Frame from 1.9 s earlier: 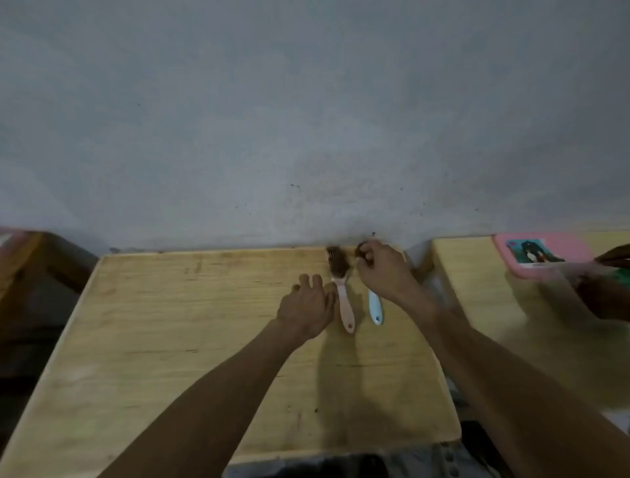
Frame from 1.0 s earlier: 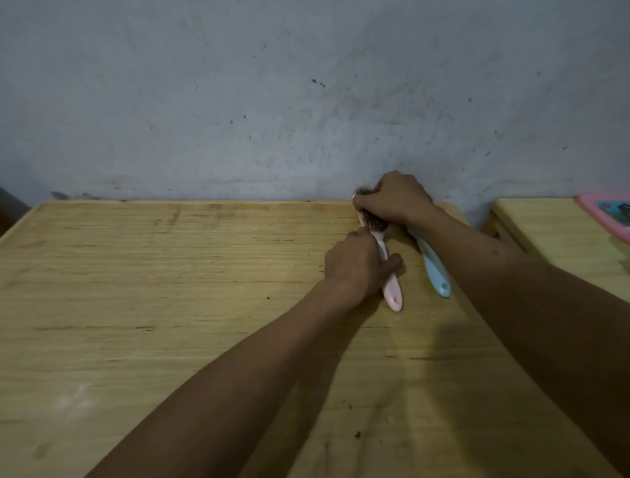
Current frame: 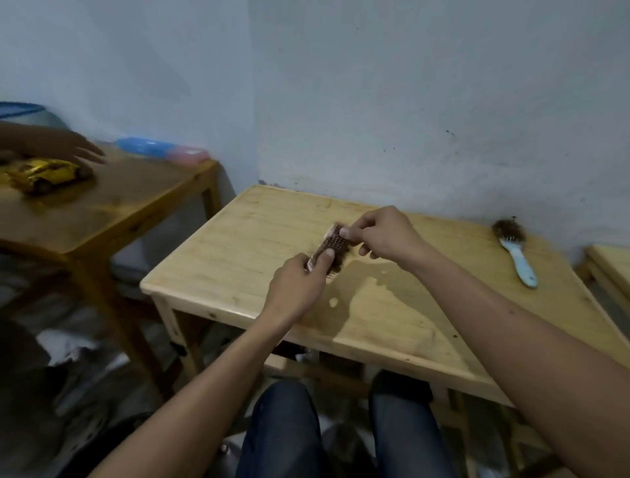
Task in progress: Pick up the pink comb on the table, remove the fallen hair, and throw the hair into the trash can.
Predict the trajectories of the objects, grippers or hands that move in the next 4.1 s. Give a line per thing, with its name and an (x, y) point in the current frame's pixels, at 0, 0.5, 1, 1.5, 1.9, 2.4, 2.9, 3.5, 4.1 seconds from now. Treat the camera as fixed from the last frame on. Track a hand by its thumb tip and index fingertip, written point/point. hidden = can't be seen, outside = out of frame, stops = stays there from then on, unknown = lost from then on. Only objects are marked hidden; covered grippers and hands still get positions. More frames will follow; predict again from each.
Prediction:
pink hairbrush: (317, 264) (210, 298) (89, 361) outside outside outside outside outside outside
clump of brown hair: (334, 248) (227, 274) (107, 327) (36, 448) outside outside outside outside outside
left hand: (332, 245)/(326, 270) (218, 277)/(225, 296) (103, 335)/(110, 360) outside outside outside outside outside outside
right hand: (341, 232)/(350, 239) (234, 250)/(241, 263) (116, 301)/(122, 297) (51, 416)/(62, 424) (41, 467)/(50, 476) (43, 428)/(58, 433) (119, 408)/(127, 403) (42, 458)/(46, 449) (90, 440)/(58, 420)

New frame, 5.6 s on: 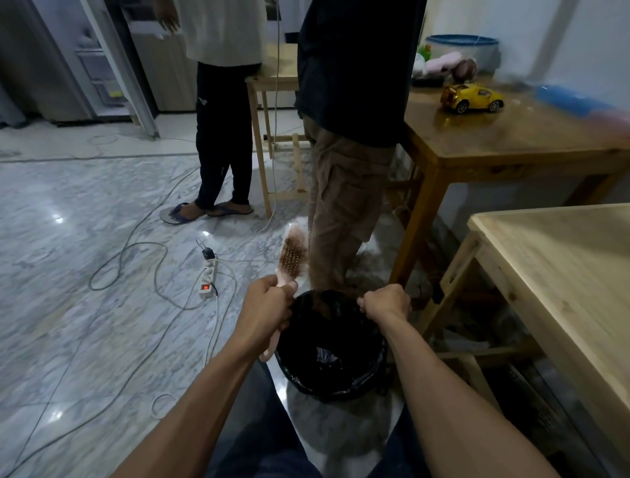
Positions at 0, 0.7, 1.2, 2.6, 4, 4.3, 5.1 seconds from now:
pink hairbrush: (285, 276) (299, 281) (263, 268) (292, 269) (301, 285) (268, 287) (290, 282)
clump of brown hair: (292, 257) (309, 271) (268, 247) (306, 255) (310, 278) (272, 274) (299, 270)
left hand: (292, 284)/(289, 289) (300, 290)/(293, 295) (266, 277)/(265, 275) (298, 275)/(288, 284) (305, 293)/(303, 303) (275, 294)/(274, 293) (286, 297)/(292, 296)
right hand: (362, 300)/(366, 306) (325, 282)/(324, 291) (345, 274)/(342, 281) (344, 277)/(346, 261) (319, 274)/(316, 274) (344, 280)/(343, 290) (334, 289)/(334, 297)

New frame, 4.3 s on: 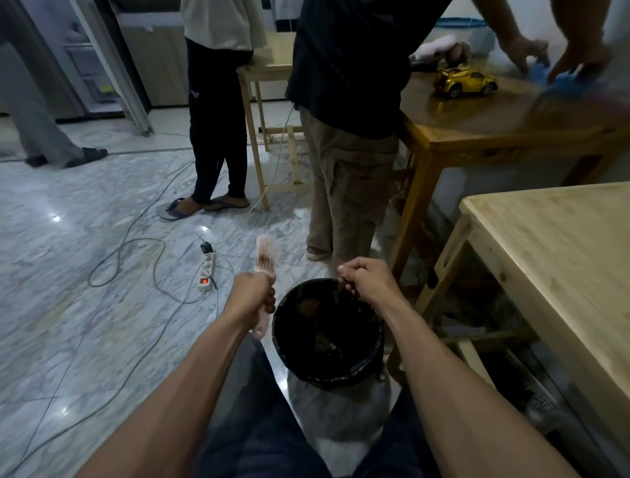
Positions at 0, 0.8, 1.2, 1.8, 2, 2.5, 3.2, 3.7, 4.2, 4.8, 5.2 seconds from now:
pink hairbrush: (264, 276) (285, 270) (285, 263) (277, 255) (285, 251) (310, 256) (286, 251) (289, 257) (307, 267) (307, 273) (289, 272)
clump of brown hair: (266, 262) (293, 257) (293, 255) (336, 295) (330, 328) (330, 328) (330, 328) hidden hidden hidden hidden
left hand: (271, 283)/(270, 282) (282, 286)/(288, 284) (284, 280)/(288, 276) (283, 266)/(279, 264) (286, 264)/(283, 261) (301, 271)/(300, 263) (284, 263)/(282, 255) (286, 267)/(287, 265) (302, 275)/(300, 279) (299, 293)/(290, 291) (282, 283)/(274, 283)
right hand: (339, 268)/(338, 277) (329, 276)/(329, 284) (337, 280)/(331, 268) (333, 267)/(333, 273) (333, 276)/(329, 278) (319, 252)/(319, 262) (338, 275)/(326, 267) (344, 271)/(338, 266) (318, 248)/(318, 254) (332, 248)/(328, 251) (338, 250)/(333, 260)

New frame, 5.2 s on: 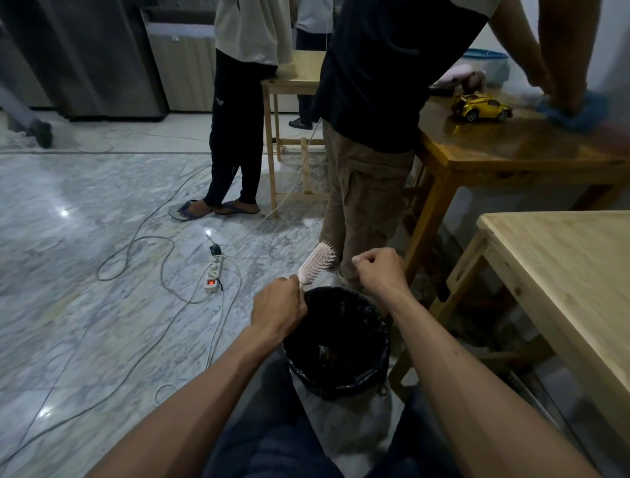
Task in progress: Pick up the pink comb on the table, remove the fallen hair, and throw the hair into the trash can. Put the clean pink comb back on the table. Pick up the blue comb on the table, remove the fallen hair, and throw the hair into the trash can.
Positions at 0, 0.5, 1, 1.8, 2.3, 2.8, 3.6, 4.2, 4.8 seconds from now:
pink hairbrush: (308, 274) (325, 266) (390, 225) outside outside outside outside outside outside
left hand: (300, 284)/(292, 284) (321, 279)/(315, 273) (385, 242)/(383, 230) outside outside outside outside unknown
right hand: (356, 256)/(351, 266) (339, 250)/(338, 260) (414, 209)/(413, 217) outside outside outside outside unknown

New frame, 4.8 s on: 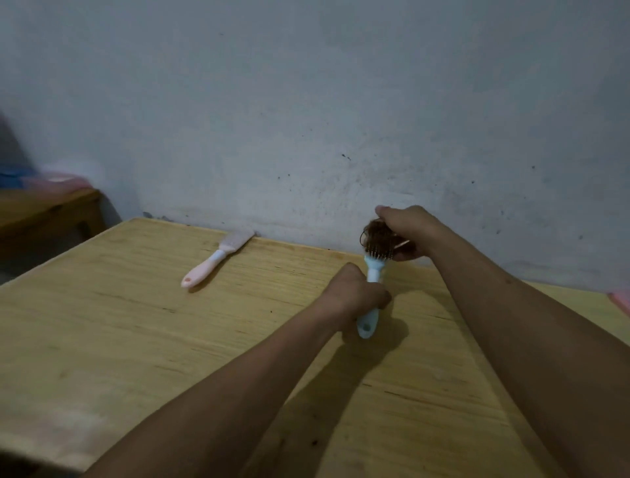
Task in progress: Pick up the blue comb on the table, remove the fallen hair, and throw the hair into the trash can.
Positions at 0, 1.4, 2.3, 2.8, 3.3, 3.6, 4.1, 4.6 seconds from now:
light blue hairbrush: (374, 274) outside outside outside outside outside outside outside
clump of brown hair: (378, 239) outside outside outside outside outside outside outside
left hand: (387, 299)/(371, 288) outside outside outside outside outside outside outside
right hand: (376, 212)/(385, 233) outside outside outside outside outside outside outside

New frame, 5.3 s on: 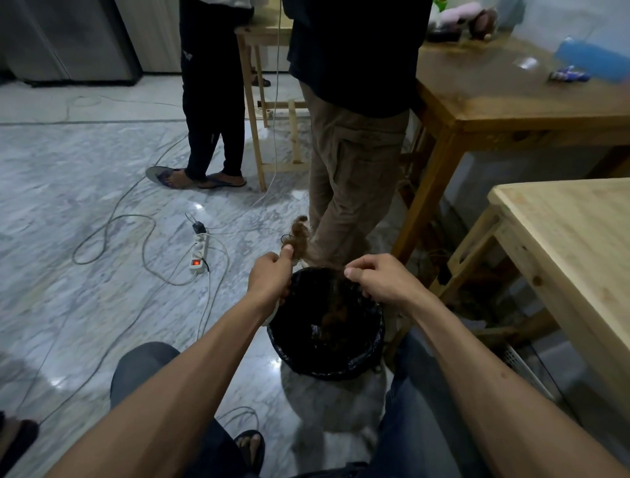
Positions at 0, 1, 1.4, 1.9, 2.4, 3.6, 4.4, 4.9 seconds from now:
light blue hairbrush: (289, 254) (280, 277) (282, 267) (297, 257) (294, 243) (322, 237) (295, 263) (308, 252)
clump of brown hair: (299, 239) (305, 274) (308, 267) (317, 274) (302, 242) (340, 264) (308, 256) (320, 254)
left hand: (287, 243)/(288, 268) (291, 269)/(262, 295) (294, 260)/(265, 289) (307, 247)/(281, 282) (297, 232)/(282, 266) (315, 230)/(314, 267) (291, 275)/(297, 277) (307, 265)/(308, 275)
right hand: (345, 267)/(345, 272) (360, 248)/(358, 255) (354, 245)/(353, 258) (328, 256)/(336, 247) (351, 260)/(347, 258) (354, 262)/(359, 264) (326, 256)/(328, 277) (336, 245)/(335, 251)

